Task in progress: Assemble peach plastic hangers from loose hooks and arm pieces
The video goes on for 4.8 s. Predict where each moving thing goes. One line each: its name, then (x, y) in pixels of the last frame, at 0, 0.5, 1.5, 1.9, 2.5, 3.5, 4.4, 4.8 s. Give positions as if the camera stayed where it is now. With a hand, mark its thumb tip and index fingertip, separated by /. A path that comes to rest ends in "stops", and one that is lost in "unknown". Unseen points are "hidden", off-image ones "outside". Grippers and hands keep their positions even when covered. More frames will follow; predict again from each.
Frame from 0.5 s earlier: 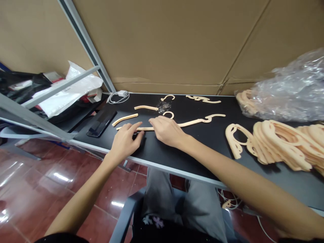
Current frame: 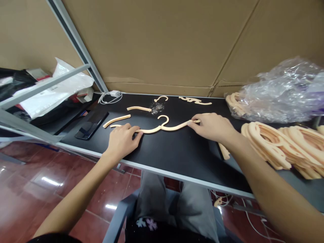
peach folding plastic hanger: (161, 126) (157, 123) (160, 123) (162, 123) (160, 128) (172, 128) (174, 123) (171, 122)
left hand: (141, 132)/(139, 130) (139, 133)/(135, 135) (141, 133)/(130, 125) (142, 134)/(137, 132) (141, 138)/(147, 135) (177, 141)/(171, 120) (166, 130)/(169, 124) (167, 133)/(171, 133)
right hand: (191, 121)/(193, 122) (182, 126)/(188, 125) (182, 128)/(175, 121) (185, 127)/(179, 122) (185, 129)/(177, 126) (182, 130)/(175, 125) (173, 137)/(178, 126) (174, 132)/(178, 125)

